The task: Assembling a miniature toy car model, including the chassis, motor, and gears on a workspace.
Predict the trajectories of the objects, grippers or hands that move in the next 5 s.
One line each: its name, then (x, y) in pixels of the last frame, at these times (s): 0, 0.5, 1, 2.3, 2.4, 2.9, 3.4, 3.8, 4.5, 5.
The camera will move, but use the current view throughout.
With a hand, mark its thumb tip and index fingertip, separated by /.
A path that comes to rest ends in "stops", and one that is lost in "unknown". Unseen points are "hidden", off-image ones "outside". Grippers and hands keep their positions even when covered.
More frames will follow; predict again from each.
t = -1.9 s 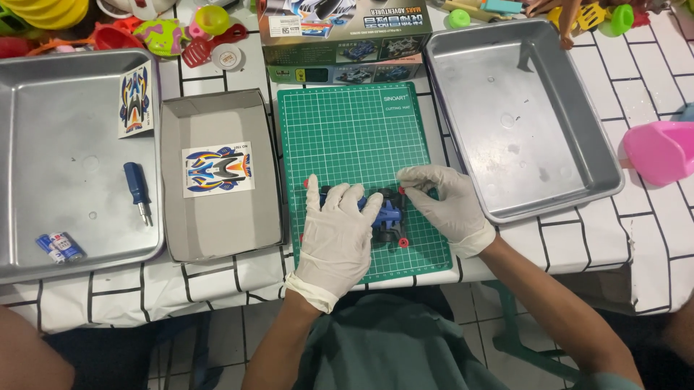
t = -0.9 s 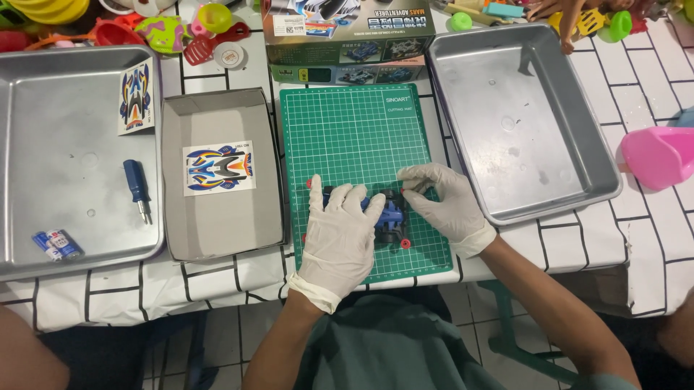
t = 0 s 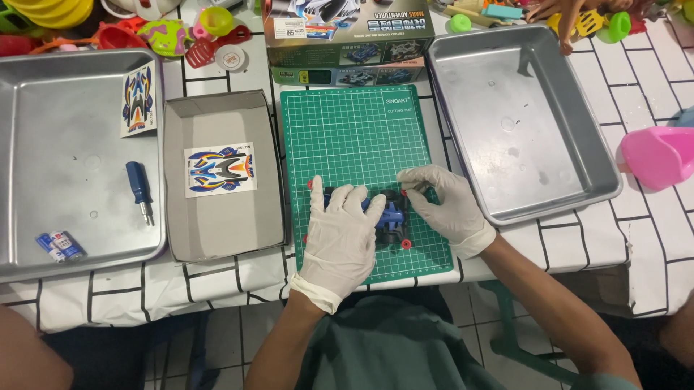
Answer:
left hand: (368, 233)/(381, 202) (368, 233)/(382, 201) (369, 232)/(383, 201) (371, 234)/(383, 200) (371, 234)/(383, 200) (369, 223)/(380, 189) stops
right hand: (406, 190)/(398, 179) (407, 192)/(397, 181) (409, 193)/(397, 178) (410, 196)/(400, 179) (410, 196)/(397, 177) (533, 124)/(529, 110) (524, 123)/(520, 108) (513, 125)/(507, 112) (409, 227)/(405, 220) (408, 230)/(406, 229)

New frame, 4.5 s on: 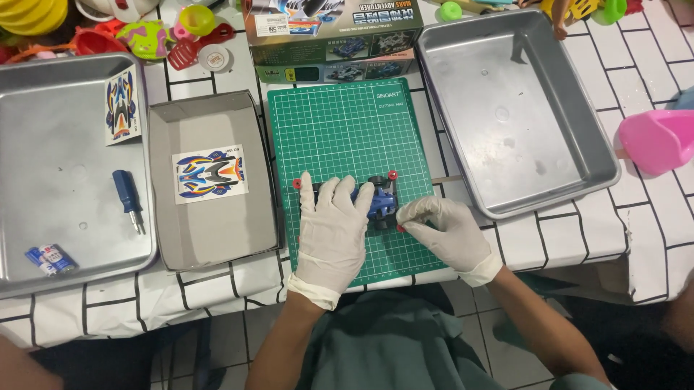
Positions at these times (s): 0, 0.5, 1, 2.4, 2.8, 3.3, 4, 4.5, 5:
left hand: (363, 220)/(369, 186) (361, 220)/(368, 185) (359, 221)/(367, 185) (359, 220)/(367, 186) (360, 223)/(369, 187) (359, 224)/(368, 187) (360, 221)/(369, 187) (361, 221)/(369, 187) (379, 211)/(376, 184)
right hand: (404, 225)/(400, 217) (403, 228)/(401, 227) (404, 226)/(403, 227) (404, 228)/(404, 232) (400, 228)/(400, 233) (399, 228)/(402, 229) (402, 227)/(395, 223) (401, 227)/(396, 218) (581, 101)/(558, 94)

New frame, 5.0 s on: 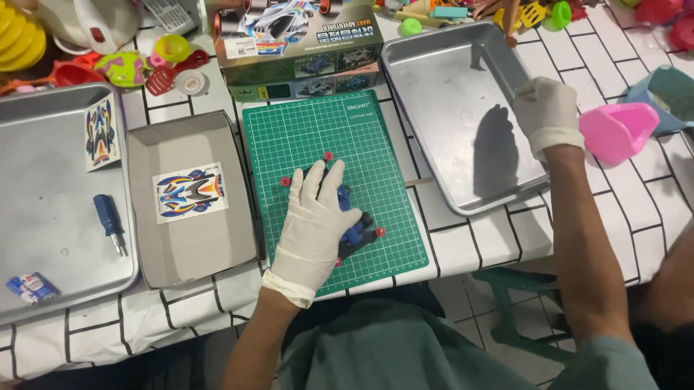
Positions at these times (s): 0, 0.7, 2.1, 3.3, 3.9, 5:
blue toy car with red rollers: (335, 209) (330, 219) (332, 238) stops
left hand: (355, 215)/(350, 190) (351, 215)/(322, 170) (352, 240)/(321, 194) stops
right hand: (534, 101)/(514, 96) (453, 104)/(455, 95) (350, 186)/(345, 168) (355, 185)/(350, 170) (357, 188)/(351, 176) (354, 188)/(346, 179)

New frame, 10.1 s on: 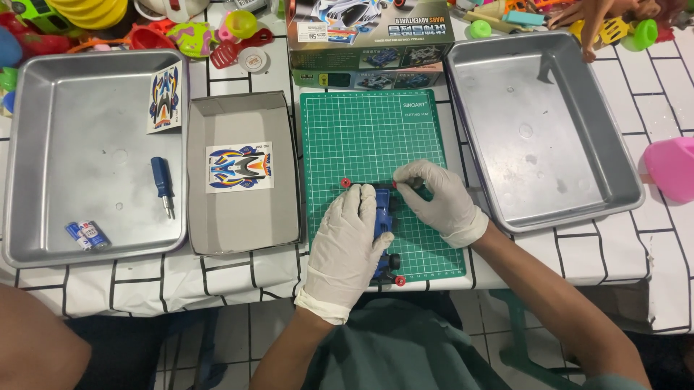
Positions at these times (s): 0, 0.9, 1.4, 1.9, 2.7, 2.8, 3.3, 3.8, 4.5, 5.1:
blue toy car with red rollers: (373, 232) (373, 232) (372, 232) (373, 232) (373, 232) (373, 232) (373, 232) (373, 232) (381, 229) (386, 221)
left hand: (392, 234)/(370, 187) (393, 236)/(371, 187) (393, 235)/(369, 186) (393, 234)/(369, 186) (393, 235)/(371, 187) (393, 235)/(371, 187) (393, 235)/(369, 186) (394, 235)/(370, 186) (405, 225)/(362, 192) (390, 242)/(394, 183)
right hand: (400, 186)/(395, 177) (400, 185)/(398, 178) (402, 186)/(395, 180) (400, 187)/(395, 179) (401, 188)/(394, 179) (400, 185)/(394, 176) (406, 186)/(396, 174) (399, 187)/(390, 180) (565, 111)/(556, 97) (554, 112)/(554, 96)

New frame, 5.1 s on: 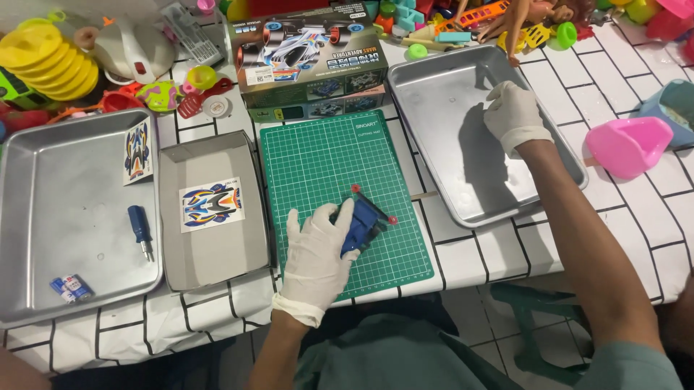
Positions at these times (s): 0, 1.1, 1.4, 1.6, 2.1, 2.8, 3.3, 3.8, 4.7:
left hand: (354, 254)/(348, 198) (330, 262)/(360, 212) (329, 263)/(360, 212) (329, 264)/(360, 212) stops
right hand: (496, 114)/(492, 99) (377, 210)/(374, 197) (379, 211)/(376, 199) (380, 211)/(374, 202) (383, 215)/(373, 205) (386, 210)/(373, 206) (383, 210)/(380, 210) (383, 210)/(384, 208) (383, 212)/(378, 211)

